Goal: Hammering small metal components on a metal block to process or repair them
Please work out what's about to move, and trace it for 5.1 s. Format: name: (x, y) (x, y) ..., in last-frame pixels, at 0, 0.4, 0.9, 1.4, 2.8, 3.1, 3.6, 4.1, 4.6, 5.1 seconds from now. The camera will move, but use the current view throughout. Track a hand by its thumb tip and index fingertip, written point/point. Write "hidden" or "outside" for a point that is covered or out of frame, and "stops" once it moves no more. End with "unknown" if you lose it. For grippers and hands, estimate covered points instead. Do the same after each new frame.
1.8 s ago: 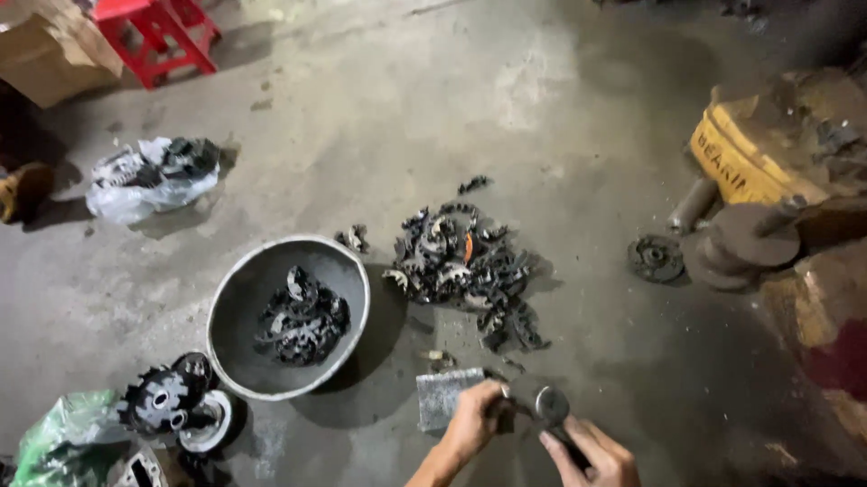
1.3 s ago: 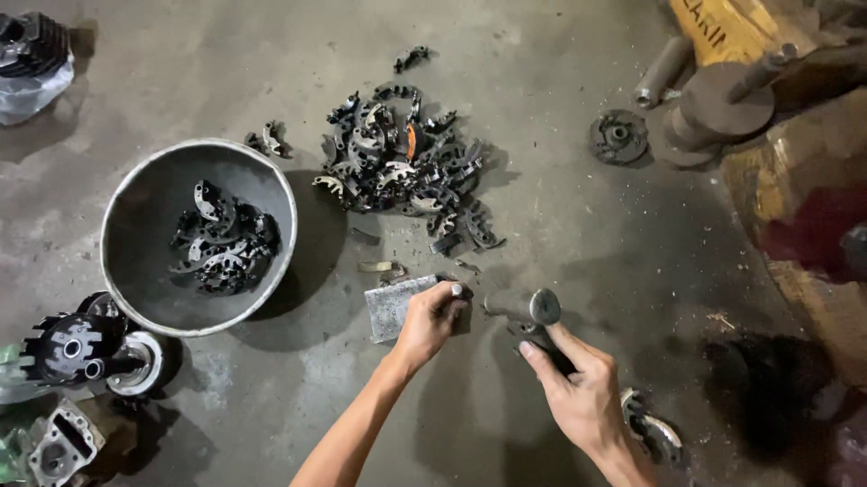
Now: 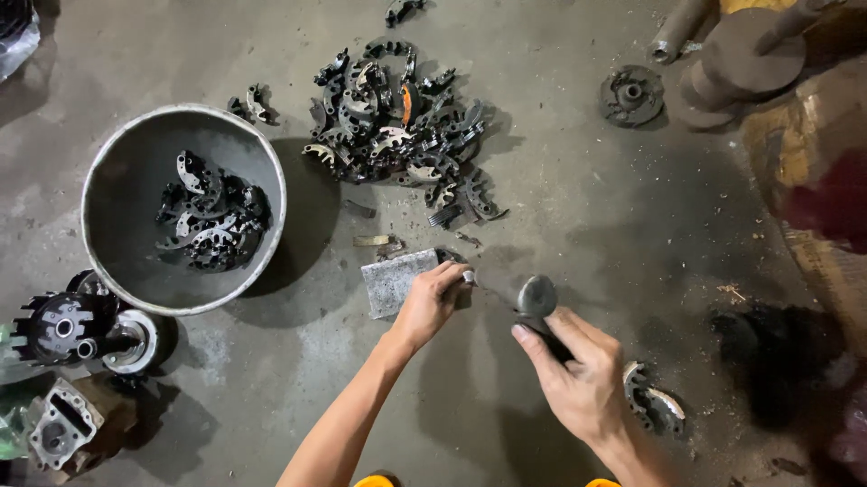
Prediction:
metal hammer: (536, 315) (502, 305) (543, 304) (544, 295) (538, 246) (558, 244) (546, 233) (508, 236) (507, 306) (581, 264)
small steel chisel: (467, 277) (477, 278) (488, 278) (456, 243) (479, 252) (458, 237) (471, 247) (460, 255) (474, 338) (477, 349)
dark curved clutch shoe: (451, 258) (451, 258) (451, 258) (451, 258) (451, 258) (451, 258) (451, 258) (451, 258) (451, 258) (425, 281)
left hand: (457, 290)/(470, 270) (457, 292)/(468, 276) (474, 287)/(482, 279) (459, 259)/(463, 246) (473, 267)/(475, 258) (457, 254)/(465, 242) (453, 258)/(469, 243) (452, 264)/(467, 251) (452, 353)/(451, 342) (466, 278)/(461, 266)
right hand: (519, 333)/(518, 302) (501, 325)/(496, 287) (532, 316)/(533, 292) (542, 320)/(548, 298) (535, 259)/(544, 242) (547, 261)/(556, 244) (535, 252)/(543, 227) (512, 250)/(511, 239) (516, 324)/(513, 287) (580, 291)/(595, 264)

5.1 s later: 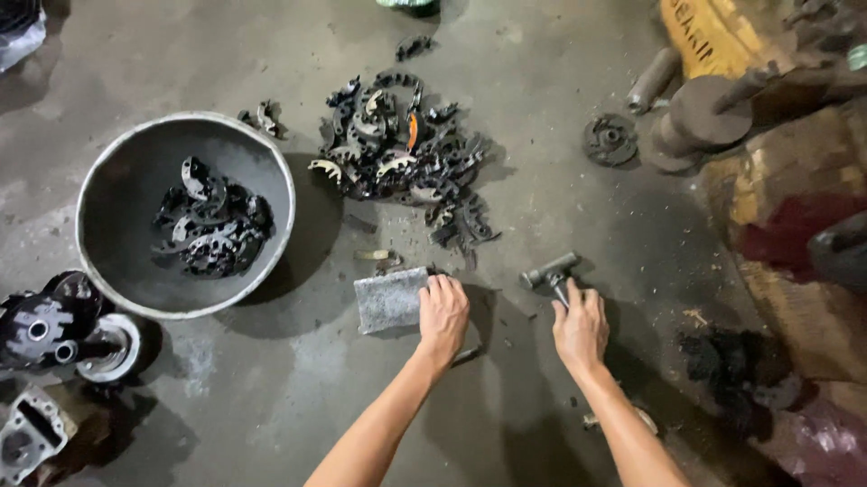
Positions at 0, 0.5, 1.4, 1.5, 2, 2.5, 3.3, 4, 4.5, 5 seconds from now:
metal hammer: (557, 281) (550, 286) (555, 286) (560, 289) (558, 289) (562, 291) (569, 298) (535, 283) (441, 305) (422, 291)
dark curved clutch shoe: (438, 275) (444, 303) (430, 322) (413, 319) (152, 262) hidden hidden hidden hidden hidden
grey curved clutch shoe: hidden hidden hidden hidden hidden hidden (376, 220) (395, 286) (402, 291) (401, 292)
left hand: (452, 290)/(448, 279) (464, 320)/(452, 295) (439, 328)/(442, 316) (418, 324)/(422, 317) (200, 273)/(162, 247) (354, 214)/(354, 188) (361, 221)/(366, 211) (398, 316)/(389, 299) (407, 315)/(400, 300) (409, 315)/(402, 305)
right hand: (556, 306)/(569, 282) (552, 311)/(563, 291) (557, 308)/(571, 299) (559, 309)/(575, 308) (559, 314)/(576, 307) (559, 314)/(576, 330) (564, 327)/(574, 336) (531, 316)/(539, 318) (429, 324)/(444, 331) (420, 310)/(436, 316)

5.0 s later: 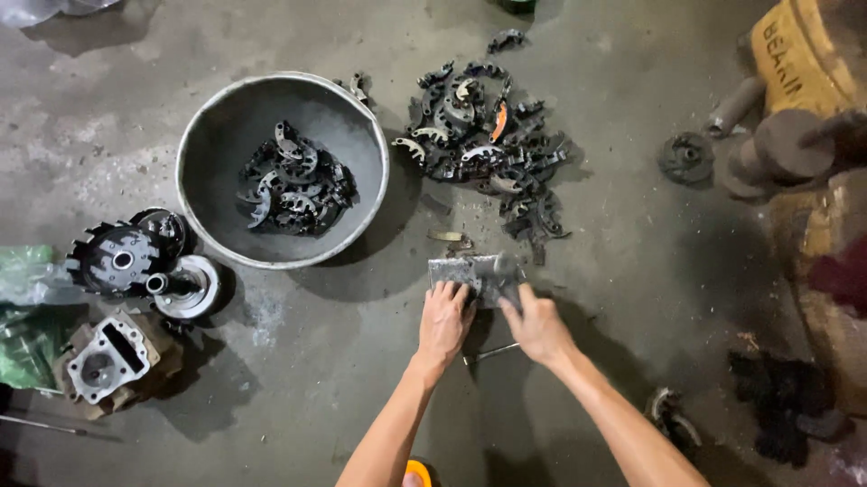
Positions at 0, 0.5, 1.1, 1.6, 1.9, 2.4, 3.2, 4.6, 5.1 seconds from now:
metal hammer: (505, 281) (525, 258) (533, 258) (525, 276) (503, 279) (495, 268) (516, 278) (612, 285) (611, 281)
grey curved clutch shoe: (471, 281) (477, 275) (470, 276) (469, 289) (470, 286) (462, 278) (463, 280) (474, 298) (436, 284)
left hand: (477, 305)/(470, 294) (477, 308)/(471, 297) (477, 303)/(468, 291) (459, 300)/(451, 285) (464, 292)/(452, 288) (464, 291)/(450, 286) (461, 295)/(446, 291) (476, 321)/(478, 311) (438, 308)/(427, 291)
right hand: (503, 299)/(515, 308) (509, 285)/(522, 288) (525, 281)/(532, 307) (517, 298)/(530, 313) (498, 298)/(511, 300) (496, 292)/(511, 298) (504, 304)/(518, 308) (600, 306)/(615, 285) (575, 306)/(583, 286)

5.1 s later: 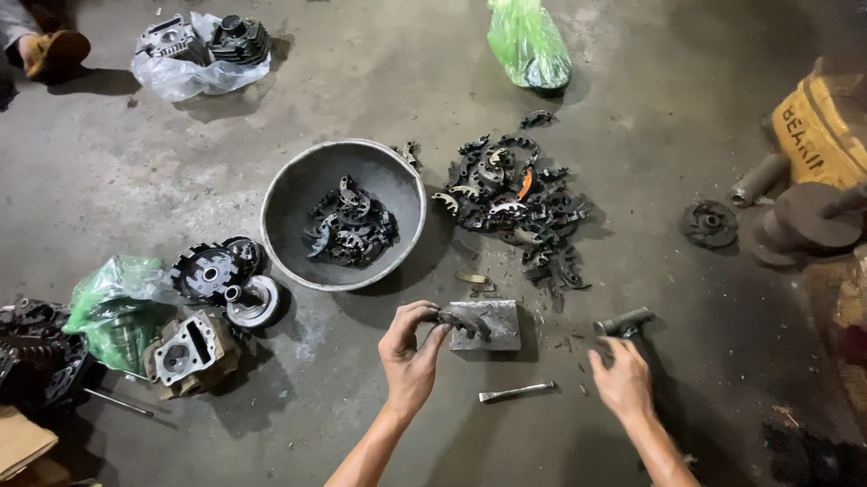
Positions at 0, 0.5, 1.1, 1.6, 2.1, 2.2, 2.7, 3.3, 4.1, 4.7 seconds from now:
metal hammer: (630, 335) (640, 338) (639, 345) (636, 342) (636, 335) (633, 331) (637, 329) (641, 320) (638, 326) (634, 320)
grey curved clutch shoe: (457, 319) (453, 323) (459, 347) (321, 240) (327, 236) (327, 236) (327, 236) (327, 236) hidden hidden
black ribbed clutch shoe: hidden hidden hidden hidden hidden hidden (483, 239) (525, 276) (327, 240) hidden
left hand: (447, 329)/(438, 313) (449, 328)/(446, 310) (446, 351)/(444, 332) (339, 248)/(324, 220) (500, 291)/(502, 276) (518, 289)/(515, 272) (506, 270)/(498, 245) (519, 281)/(517, 285) (344, 243)/(329, 231) (457, 205)/(445, 208)
right hand: (593, 357)/(602, 339) (635, 368)/(639, 358) (639, 378)/(651, 363) (643, 381)/(664, 369) (644, 376)/(660, 361) (642, 374)/(658, 355) (646, 371)/(659, 350) (647, 363)/(662, 356) (644, 364)/(660, 364) (641, 360)/(656, 354)

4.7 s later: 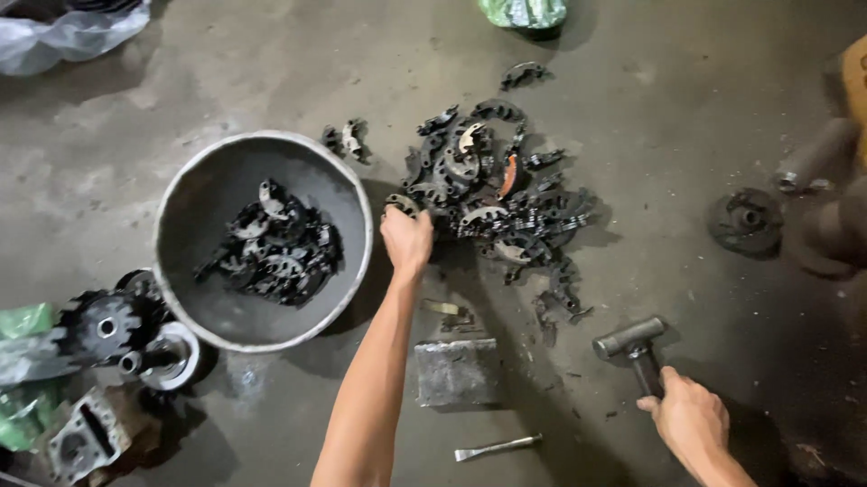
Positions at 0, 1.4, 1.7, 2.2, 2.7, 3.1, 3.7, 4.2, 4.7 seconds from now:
metal hammer: (641, 356) (538, 423) (555, 427) (532, 408) (660, 375) (670, 370) (671, 364) (671, 364) (664, 361)
pale toothed clutch shoe: (402, 204) (472, 374) (471, 380) (473, 378) (467, 388) (339, 324) hidden hidden hidden
dark notched clutch shoe: (568, 298) (568, 298) (568, 298) (568, 298) (568, 298) (568, 298) (579, 291) (585, 287) (464, 376)
left hand: (420, 213)/(407, 215) (479, 414)/(468, 388) (478, 415)/(470, 394) (481, 417)/(472, 397) (471, 425)/(469, 399) (350, 351)/(352, 321) (565, 323)/(569, 313) (587, 303)/(601, 282) (447, 378)/(443, 375)
right hand: (646, 404)/(665, 395) (538, 465)/(541, 476) (527, 460)/(535, 465) (515, 435)/(528, 428) (652, 416)/(668, 407) (659, 407)/(683, 403) (658, 395)/(687, 389) (656, 395)/(687, 389) (650, 392)/(678, 385)

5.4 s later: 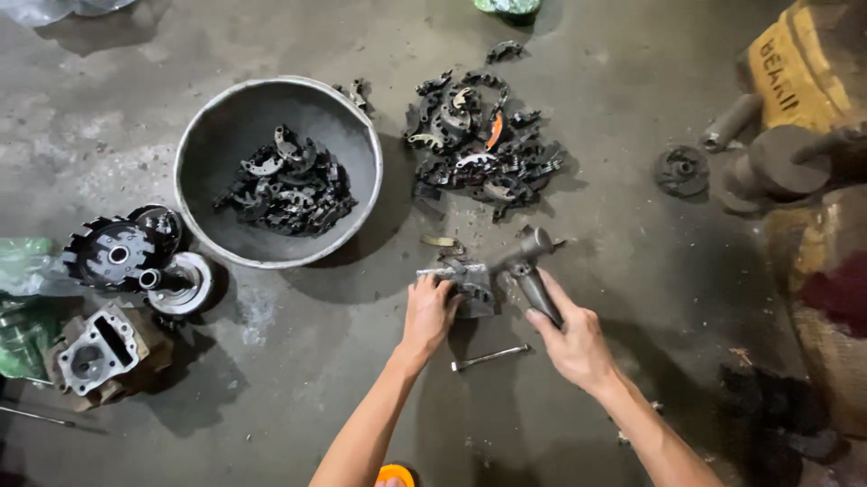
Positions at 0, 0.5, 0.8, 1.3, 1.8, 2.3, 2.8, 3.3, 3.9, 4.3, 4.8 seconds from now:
metal hammer: (527, 271) (513, 261) (490, 281) (506, 273) (520, 286) (532, 274) (553, 284) (508, 331) (505, 338) (523, 307) (521, 267)
dark notched clutch shoe: (469, 291) (466, 297) (461, 296) (462, 295) (461, 299) (459, 300) (460, 297) (460, 300) (442, 292) (460, 288) (457, 282)
left hand: (463, 302)/(454, 290) (461, 302)/(450, 297) (457, 302)/(445, 297) (456, 305)/(441, 300) (453, 310)/(437, 306) (453, 311)/(439, 310) (451, 309)/(437, 309) (450, 310)/(436, 307) (449, 324)/(452, 304) (460, 315)/(453, 296) (461, 313)/(454, 303)
right hand: (532, 316)/(538, 273) (513, 300)/(517, 260) (505, 318)/(501, 278) (507, 314)/(511, 275) (512, 316)/(525, 281) (526, 315)/(543, 277) (535, 316)/(553, 288) (518, 367)/(520, 324) (515, 376)/(521, 340) (513, 338)/(528, 301) (504, 302)/(515, 279)

